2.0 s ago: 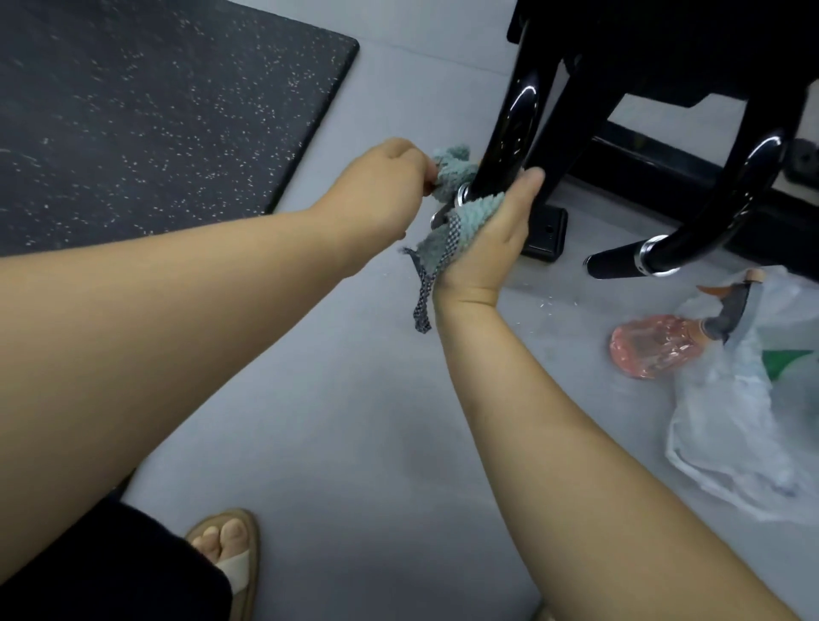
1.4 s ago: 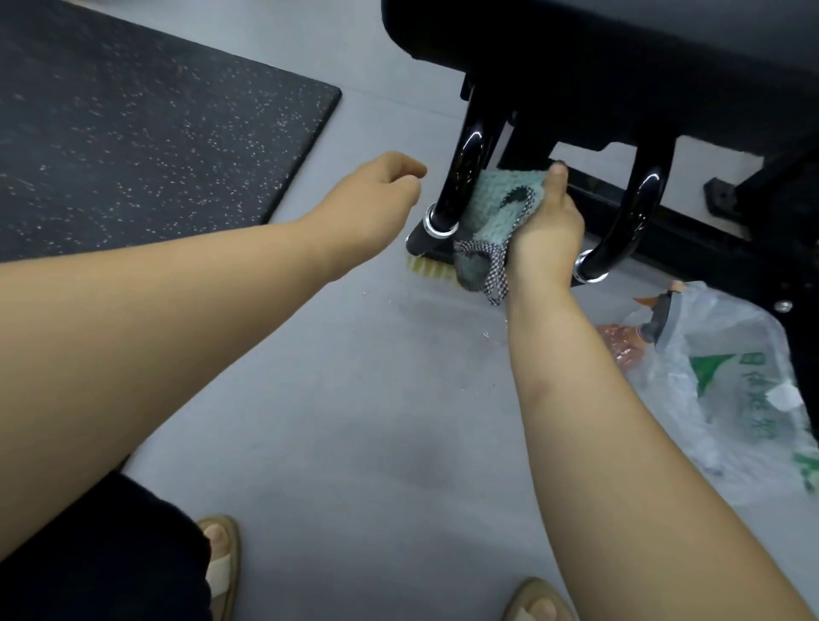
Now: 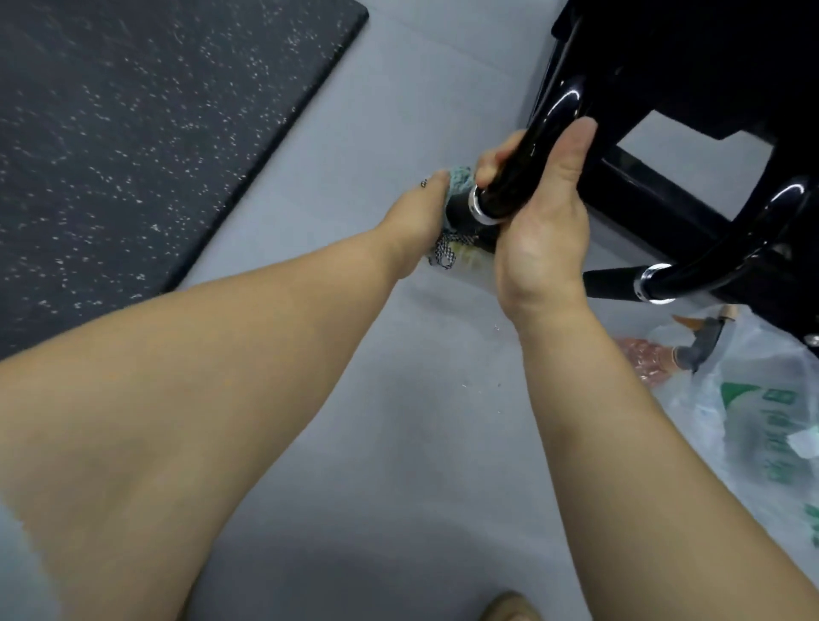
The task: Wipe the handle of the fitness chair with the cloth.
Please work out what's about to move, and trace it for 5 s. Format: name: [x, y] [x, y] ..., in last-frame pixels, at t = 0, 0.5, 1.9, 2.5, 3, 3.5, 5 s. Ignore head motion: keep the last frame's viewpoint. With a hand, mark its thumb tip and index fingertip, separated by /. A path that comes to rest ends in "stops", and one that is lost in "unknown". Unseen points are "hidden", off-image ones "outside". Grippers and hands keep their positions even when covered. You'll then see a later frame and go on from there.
green cleaning cloth: [454, 205] [470, 212] hidden [475, 227] [431, 223] [449, 229] [554, 115]
left hand: [454, 171]/[465, 197] [455, 161]/[485, 189] unknown
right hand: [573, 126]/[491, 165] [571, 130]/[488, 168] [566, 133]/[489, 171] [565, 140]/[496, 144] [567, 144]/[487, 161] [563, 144]/[483, 161] [600, 67]/[574, 94]

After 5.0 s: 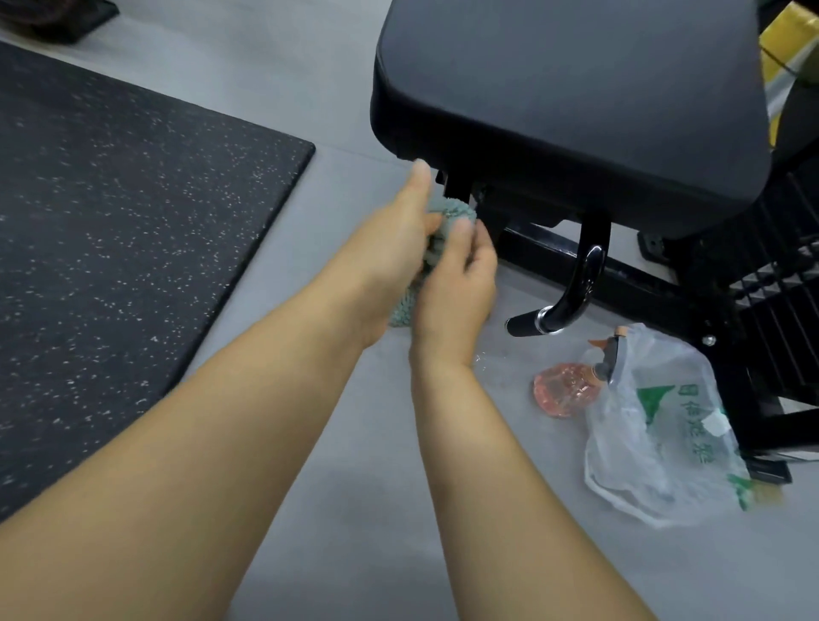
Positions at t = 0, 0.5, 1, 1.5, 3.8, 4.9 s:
green cleaning cloth: [438, 237] [437, 232] [427, 255] [436, 271] [565, 334] [540, 345]
left hand: [430, 170]/[484, 232] [362, 226]/[395, 244] [380, 249]/[408, 267] [392, 244]/[400, 249] [514, 313]/[533, 314] [517, 316]/[536, 313]
right hand: [455, 212]/[454, 216] [428, 194]/[448, 216] [412, 213]/[435, 224] [404, 267]/[437, 249] [596, 263]/[555, 290] [540, 291]/[518, 301]

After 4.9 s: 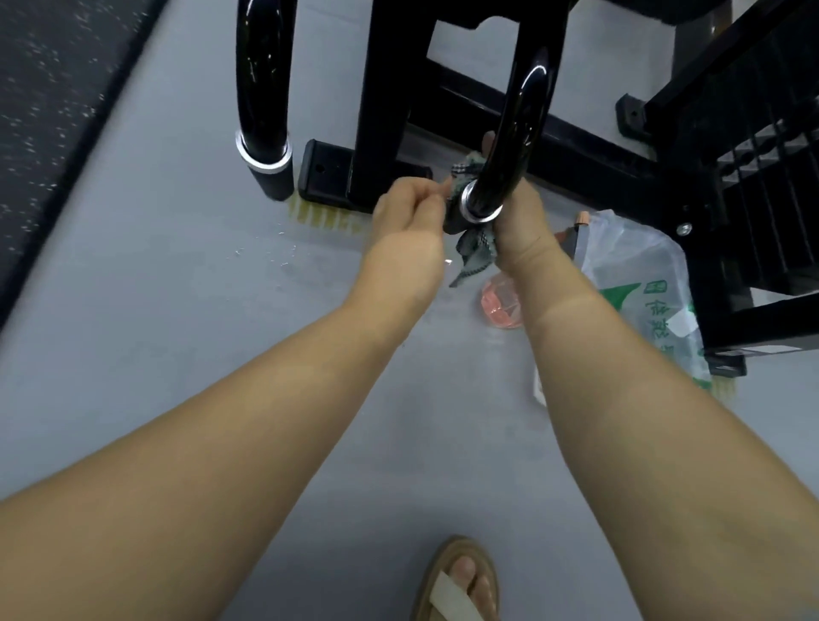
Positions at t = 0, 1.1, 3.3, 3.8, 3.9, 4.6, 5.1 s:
green cleaning cloth: [473, 241] [446, 244] [453, 235] [456, 246] [470, 251] [452, 296] [439, 318]
pink spray bottle: [503, 301] [503, 301] [503, 301] [503, 301] [503, 301] [541, 301] [566, 288]
left hand: [432, 196]/[458, 189] [421, 251]/[473, 186] [447, 213]/[463, 215] [445, 223]/[470, 228] [471, 216]/[489, 224] [457, 275]/[463, 254] [431, 242]/[459, 278]
right hand: [475, 163]/[440, 177] [490, 206]/[451, 201] unknown

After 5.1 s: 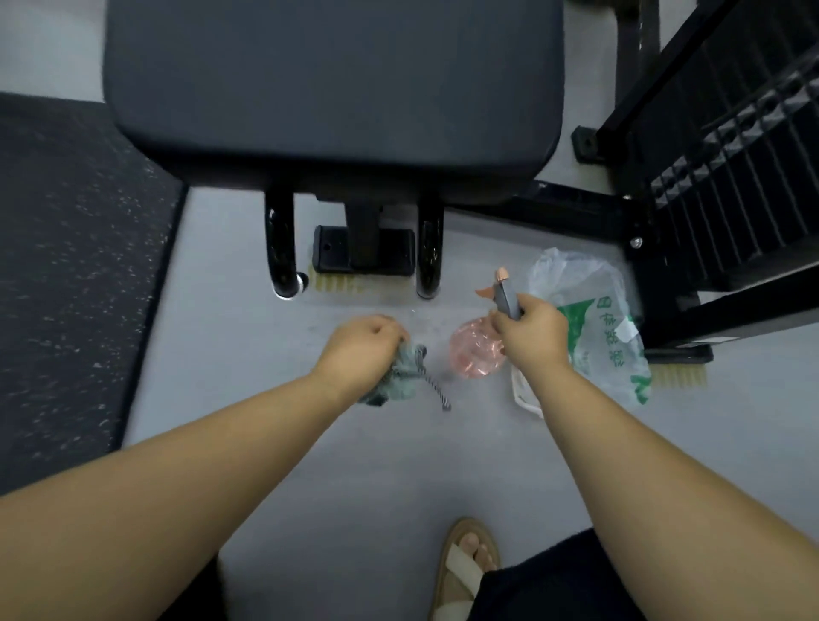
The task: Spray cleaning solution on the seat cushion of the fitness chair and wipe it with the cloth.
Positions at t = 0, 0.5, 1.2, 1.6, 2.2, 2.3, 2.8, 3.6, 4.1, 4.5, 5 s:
green cleaning cloth: [399, 374] [188, 398] hidden hidden outside outside outside outside outside outside outside
pink spray bottle: [481, 342] hidden hidden hidden hidden hidden hidden hidden outside outside outside
left hand: [389, 329]/[410, 347] [496, 287]/[396, 125] unknown

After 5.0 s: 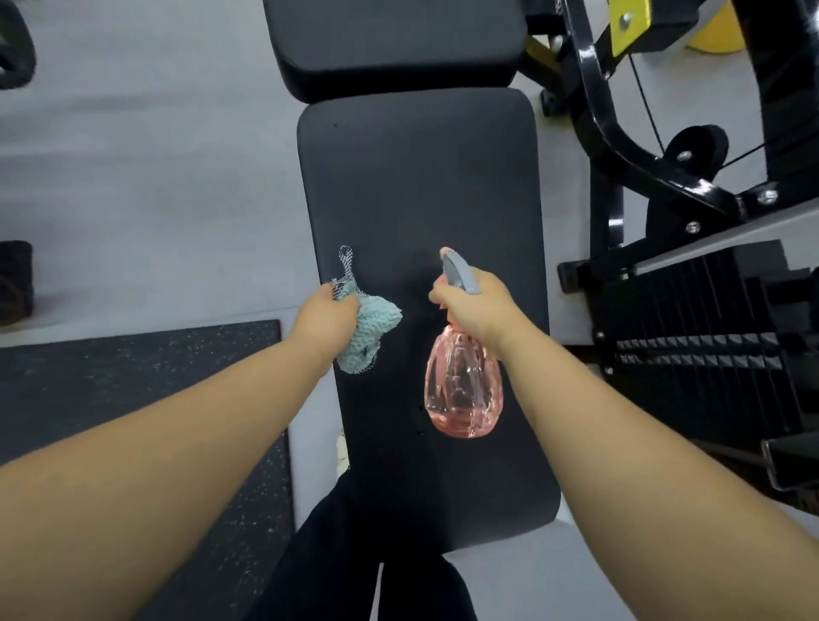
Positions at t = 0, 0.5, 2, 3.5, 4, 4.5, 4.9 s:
green cleaning cloth: [367, 329] [405, 446] [447, 559] [529, 541] [527, 542] [526, 540] [523, 551]
pink spray bottle: [463, 374] [538, 496] [543, 619] [580, 501] [537, 482] [506, 469] hidden
left hand: [350, 293]/[356, 294] [388, 415]/[383, 408] [433, 531]/[432, 494] [552, 505]/[548, 494] [553, 510]/[546, 496] [554, 511]/[544, 494] [538, 499]/[538, 509]
right hand: [437, 293]/[438, 298] [520, 415]/[518, 420] [527, 534]/[528, 535] [569, 502]/[585, 494] unknown

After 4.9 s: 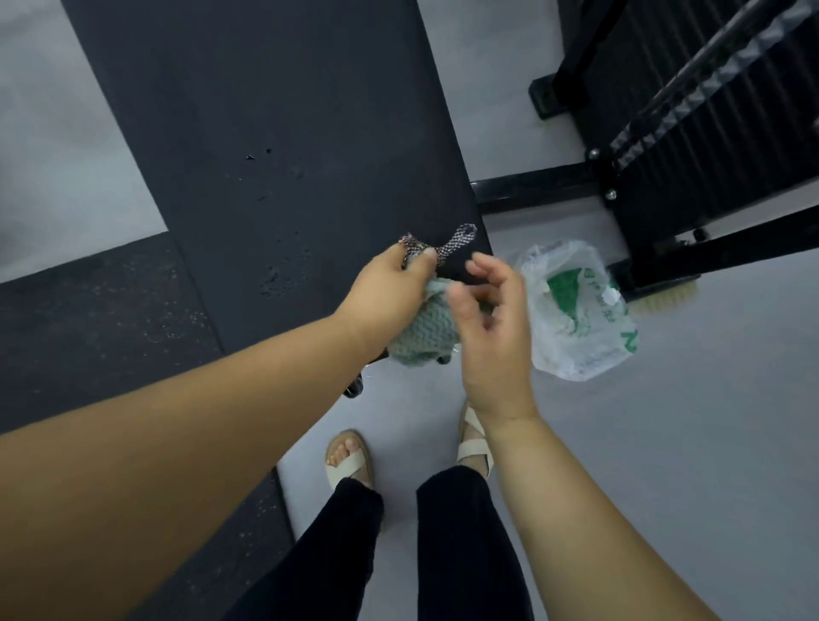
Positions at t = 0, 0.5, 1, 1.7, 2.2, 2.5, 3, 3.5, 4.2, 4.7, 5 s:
green cleaning cloth: [426, 327] [383, 223] [305, 284] [363, 170] [375, 156] [281, 299] [278, 209] [306, 194] [213, 226] [194, 200] [278, 46]
left hand: [433, 245]/[439, 264] [231, 279]/[224, 255] [209, 300]/[209, 271] [187, 287]/[215, 274] [195, 266]/[195, 256] [178, 262]/[173, 216] [201, 298]/[225, 285] [180, 295]/[205, 282] [133, 243]/[164, 245] [115, 197]/[153, 201] [130, 194]/[162, 198]
right hand: [445, 284]/[467, 258] [367, 225]/[402, 165] [342, 298]/[309, 280] [346, 212]/[357, 167] [362, 215]/[366, 168] [287, 325]/[240, 314] [227, 241]/[252, 196] [275, 228]/[287, 185] [242, 249]/[205, 236] [236, 222]/[189, 216] [264, 98]/[261, 42]

